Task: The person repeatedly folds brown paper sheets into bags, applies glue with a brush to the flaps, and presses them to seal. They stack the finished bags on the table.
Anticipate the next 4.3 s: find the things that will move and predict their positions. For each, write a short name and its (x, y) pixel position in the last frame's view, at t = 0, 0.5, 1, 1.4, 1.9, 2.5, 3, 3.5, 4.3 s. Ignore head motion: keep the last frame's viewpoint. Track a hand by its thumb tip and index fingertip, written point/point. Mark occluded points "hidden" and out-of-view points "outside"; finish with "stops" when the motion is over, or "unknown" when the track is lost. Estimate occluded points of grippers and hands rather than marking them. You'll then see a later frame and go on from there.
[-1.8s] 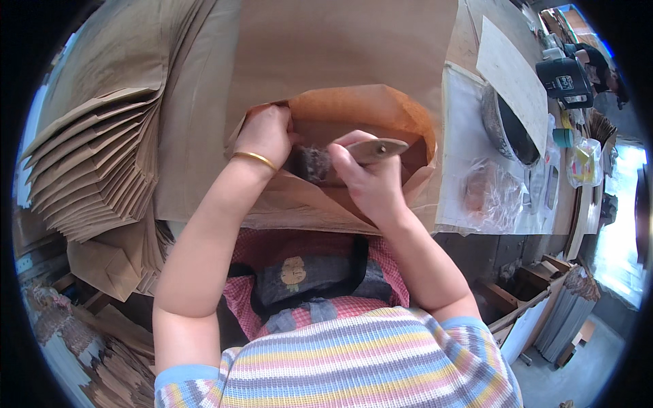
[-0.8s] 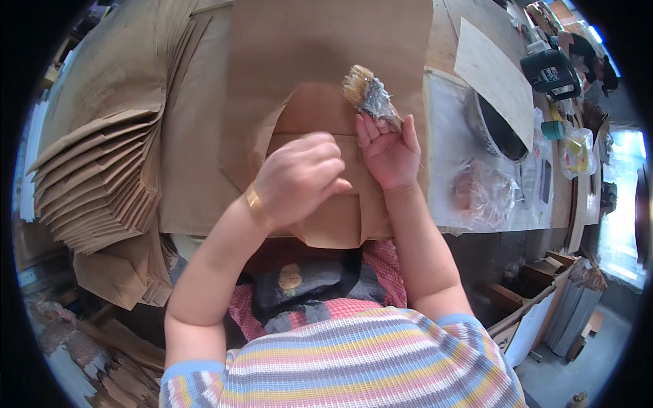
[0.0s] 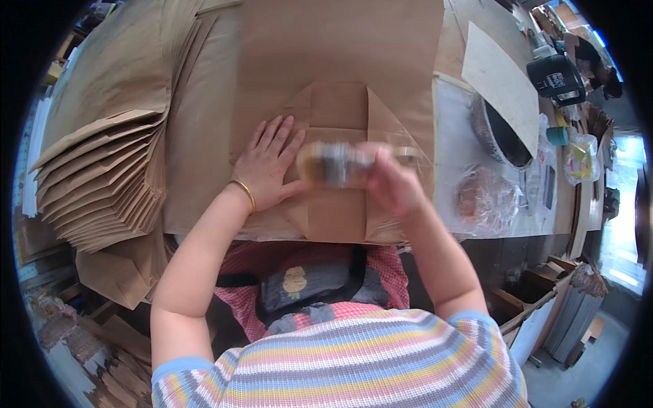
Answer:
wooden-handled glue brush: (352, 163) (377, 247) (337, 232) (395, 237) (407, 114) (340, 90) (495, 180) (498, 188) (498, 188)
brown paper bag: (337, 102) (337, 102) (337, 102) (337, 102) (337, 102) (337, 102) (337, 102) (338, 80) (340, 99)
left hand: (303, 180)/(300, 129) (306, 174)/(302, 124) (302, 148)/(305, 129) (295, 147)/(299, 128) (294, 151)/(302, 132) (295, 155)/(289, 135) (286, 152)/(281, 137) (270, 131)/(270, 124) (265, 189)/(293, 161)
right hand: (384, 154)/(359, 148) (378, 269)/(371, 254) (333, 254)/(320, 242) (385, 256)/(384, 243) (403, 113)/(404, 111) (329, 86)/(332, 86) (503, 204)/(506, 187) (400, 141)/(395, 132) (421, 204)/(414, 199)

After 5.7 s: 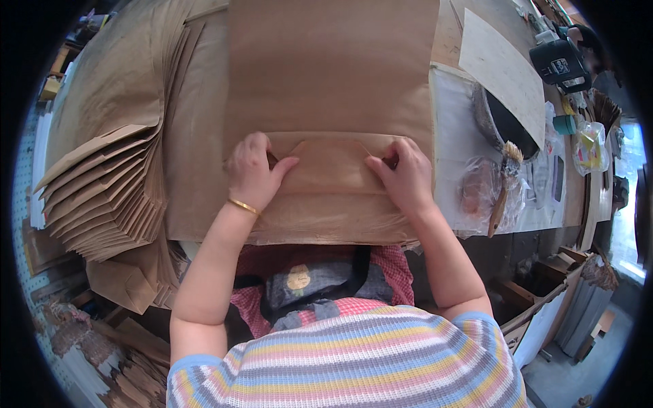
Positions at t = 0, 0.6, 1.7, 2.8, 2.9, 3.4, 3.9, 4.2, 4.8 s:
brown paper bag: (330, 92) (327, 85) (179, 27) (95, 125) (90, 129) (93, 132) (107, 120) (102, 132) (100, 146)
stack of finished brown paper bags: (110, 158) (110, 158) (110, 158) (110, 158) (110, 158) (110, 158) (110, 158) (108, 185) (106, 189)
left hand: (289, 158)/(269, 160) (311, 185)/(305, 134) (184, 104)/(182, 91) (94, 184)/(82, 181) (93, 195)/(84, 186) (109, 204)/(95, 189) (96, 188)/(89, 178) (92, 212)/(84, 200) (227, 290)/(224, 285)
right hand: (372, 157)/(390, 163) (318, 192)/(330, 139) (369, 226)/(363, 208) (120, 204)/(115, 178) (120, 207)/(111, 181) (137, 217)/(119, 186) (139, 192)/(126, 159) (149, 159)/(186, 146) (148, 165)/(158, 172)

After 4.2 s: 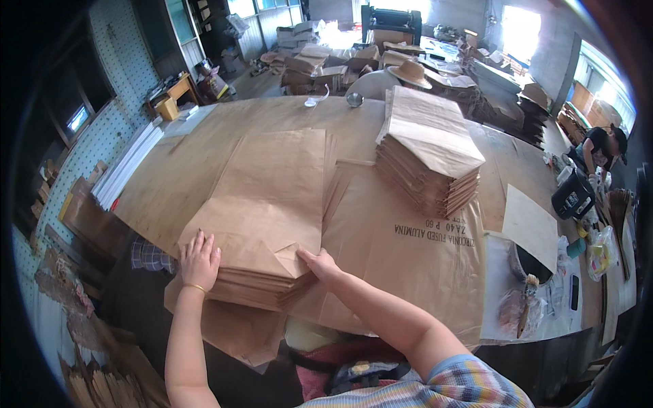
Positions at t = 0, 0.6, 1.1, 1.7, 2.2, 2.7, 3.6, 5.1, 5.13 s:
brown paper bag: (267, 204) (262, 210) (261, 218) (251, 211) (235, 196) (208, 179) (206, 160) stops
stack of finished brown paper bags: (257, 245) (254, 246) (257, 259) (243, 260) (222, 235) (195, 213) (189, 198) stops
left hand: (217, 251)/(210, 236) (292, 375)/(291, 371) (283, 325)/(274, 321) (223, 338)/(228, 325) (201, 325)/(203, 315) (167, 300)/(172, 291) (229, 315)/(235, 321) (376, 292)/(376, 271) (376, 292)/(375, 272)
right hand: (296, 249)/(316, 254) (295, 252)/(293, 261) (303, 252)/(297, 261) (292, 252)/(299, 258) (259, 234)/(264, 239) (220, 222)/(233, 220) (405, 241)/(415, 254) (452, 188)/(448, 164) (452, 190)/(448, 166)

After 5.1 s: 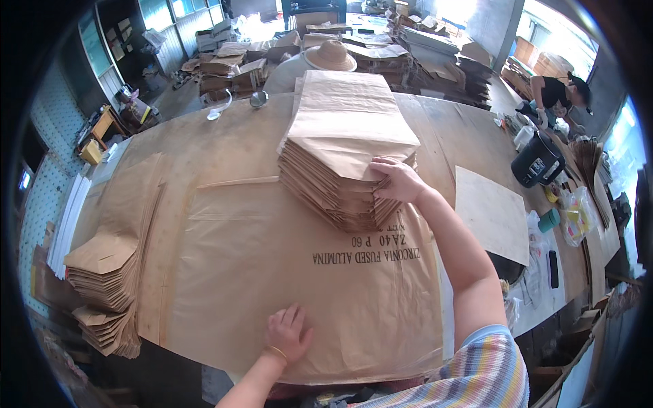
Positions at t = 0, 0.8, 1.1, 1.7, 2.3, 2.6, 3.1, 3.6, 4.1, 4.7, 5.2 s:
bunch of unglued brown paper bags: (348, 131) (348, 146) (364, 263) (350, 270) (357, 261) stops
brown paper bag: (349, 124) (350, 140) (364, 258) (349, 262) (348, 262) (360, 262) (370, 222) (357, 277) (356, 270) (355, 277) (356, 270)
left hand: (310, 331)/(304, 310) (307, 326)/(294, 304) (256, 310)/(250, 296) (273, 324)/(263, 311) (273, 321)/(263, 306) (267, 326)/(269, 319) (321, 359)/(326, 341) (286, 337)/(274, 325) (300, 322)/(301, 322) (329, 358)/(303, 314) (341, 306)/(328, 291)
right hand: (382, 191)/(372, 162) (379, 209)/(368, 198) (392, 365)/(379, 352) (421, 307)/(434, 287) (372, 336)/(381, 312) (298, 329)/(299, 317) (552, 274)/(546, 270) (437, 323)/(445, 310) (420, 313)/(419, 308) (385, 352)/(400, 308) (404, 304)/(401, 293)

